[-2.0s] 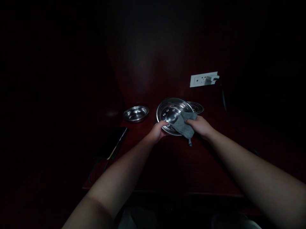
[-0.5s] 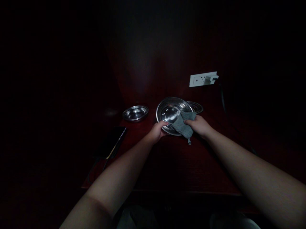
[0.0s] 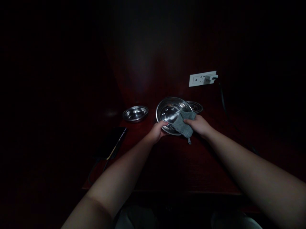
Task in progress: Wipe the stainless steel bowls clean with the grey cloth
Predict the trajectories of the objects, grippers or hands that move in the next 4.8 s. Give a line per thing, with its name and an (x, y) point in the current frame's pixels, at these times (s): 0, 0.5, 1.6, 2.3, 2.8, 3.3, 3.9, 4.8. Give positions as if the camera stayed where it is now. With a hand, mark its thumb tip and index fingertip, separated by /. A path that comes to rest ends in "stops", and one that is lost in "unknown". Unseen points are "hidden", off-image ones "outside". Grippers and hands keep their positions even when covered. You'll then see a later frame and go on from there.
right hand: (184, 121)/(183, 117) (184, 120)/(183, 118) (184, 120)/(183, 117) (184, 120)/(183, 118) (184, 120)/(183, 117) (184, 121)/(183, 117) (183, 121)/(183, 116) (186, 117)/(198, 109)

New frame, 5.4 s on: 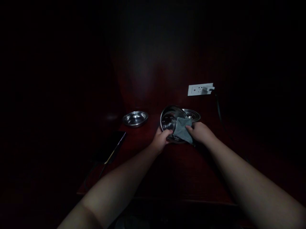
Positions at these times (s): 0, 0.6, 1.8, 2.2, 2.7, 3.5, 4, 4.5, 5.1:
large stainless steel bowl: (174, 124) (174, 124) (178, 125) (177, 126) (178, 130) (177, 128) stops
grey cloth: (184, 130) (184, 129) (189, 128) (189, 129) (191, 129) (190, 129) stops
left hand: (172, 131)/(169, 124) (171, 131)/(168, 123) (174, 134)/(173, 123) (169, 134)/(171, 126) (168, 134)/(173, 132) (167, 126)/(173, 127) (167, 126)/(173, 127) (167, 126)/(172, 126) (165, 125)/(172, 124)
right hand: (187, 126)/(190, 129) (182, 128)/(181, 124) (183, 126)/(185, 122) (184, 127)/(184, 125) (186, 127)/(186, 125) (187, 124)/(186, 125) (187, 125)/(186, 124) (190, 125)/(187, 125) (188, 124)/(186, 122)

